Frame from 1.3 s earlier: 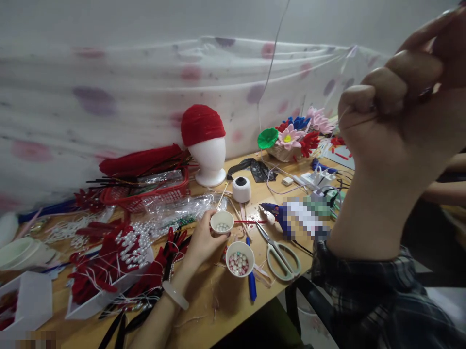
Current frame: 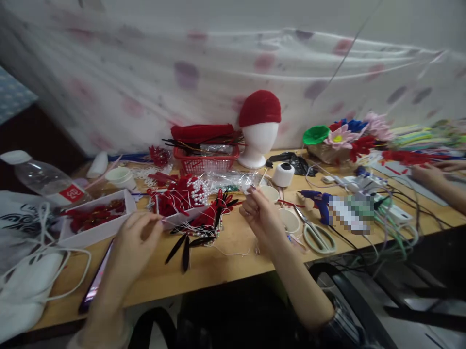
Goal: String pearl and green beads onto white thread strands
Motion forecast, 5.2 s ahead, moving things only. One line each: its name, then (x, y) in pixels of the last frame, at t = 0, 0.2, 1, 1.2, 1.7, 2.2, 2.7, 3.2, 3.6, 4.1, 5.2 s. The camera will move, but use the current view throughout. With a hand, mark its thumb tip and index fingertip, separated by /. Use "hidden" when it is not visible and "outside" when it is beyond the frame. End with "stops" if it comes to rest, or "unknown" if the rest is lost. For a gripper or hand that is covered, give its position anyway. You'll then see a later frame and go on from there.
blue hot glue gun: (319, 202) (319, 202) (319, 202) (319, 202) (334, 197) (307, 238) (267, 225) (262, 224) stops
white thread strand: (204, 207) (214, 206) (253, 221) (250, 236) (246, 233) (244, 235) (238, 230) stops
left hand: (158, 219)/(159, 220) (180, 221)/(183, 217) (241, 223)/(241, 234) (242, 234)/(244, 239) (240, 237)/(240, 239) (234, 236)/(236, 242) (229, 231)/(235, 237) (228, 231)/(234, 237) (228, 232)/(233, 240) (228, 234)/(233, 238) (229, 237)/(233, 239)
right hand: (247, 184)/(257, 198) (248, 195)/(257, 210) (268, 215)/(266, 219) (344, 218)/(346, 221) (323, 197)/(327, 198) (297, 242)/(294, 239) (263, 228)/(266, 237) (258, 226)/(263, 234) (257, 227)/(266, 237) (257, 225)/(271, 240) (257, 224)/(271, 239)

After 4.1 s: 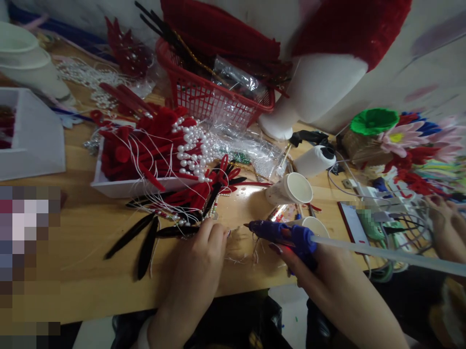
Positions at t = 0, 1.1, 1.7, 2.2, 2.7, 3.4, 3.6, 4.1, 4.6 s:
right hand: (279, 241)/(295, 273) (282, 241)/(294, 269) (279, 240)/(294, 269) (276, 238)/(282, 256) (277, 238)/(284, 259) (277, 242)/(287, 265) (277, 240)/(280, 252) (274, 238)/(278, 251) (277, 239)/(286, 263)

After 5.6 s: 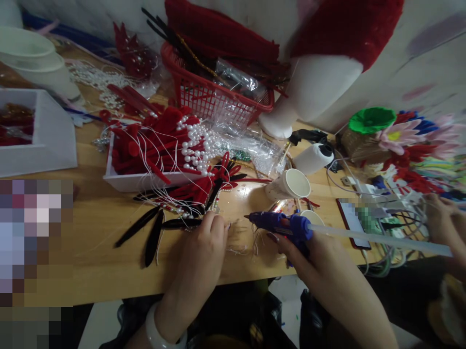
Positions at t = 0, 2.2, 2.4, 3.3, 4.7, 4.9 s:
blue hot glue gun: (285, 227) (357, 229) stops
white thread strand: (234, 223) (232, 229) (230, 231) (227, 248) (223, 247) (221, 246)
left hand: (223, 224)/(225, 232) (218, 227)/(217, 236) (218, 227)/(216, 236) (208, 233)/(212, 246) stops
right hand: (276, 230)/(276, 241) (338, 285)/(315, 276) (282, 262)/(282, 247) (230, 267)/(240, 231) (213, 278)/(225, 228) (211, 272)/(223, 225)

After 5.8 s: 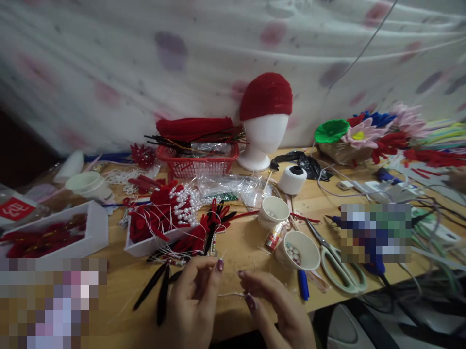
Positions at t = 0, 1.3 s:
white thread strand: (230, 294) (265, 268)
left hand: (217, 263)/(216, 269) (263, 263)/(264, 270)
right hand: (249, 296)/(242, 275) (264, 276)/(258, 281)

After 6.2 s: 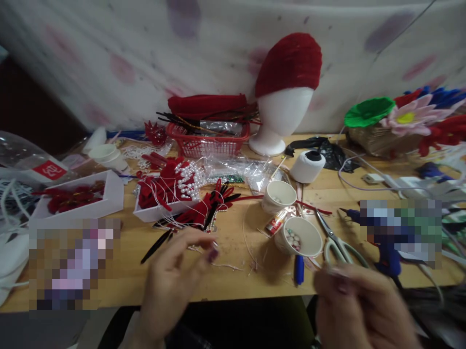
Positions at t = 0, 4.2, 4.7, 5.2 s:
white thread strand: (232, 267) hidden (226, 258) (228, 255)
left hand: (213, 242)/(215, 236) (114, 175)/(111, 172) unknown

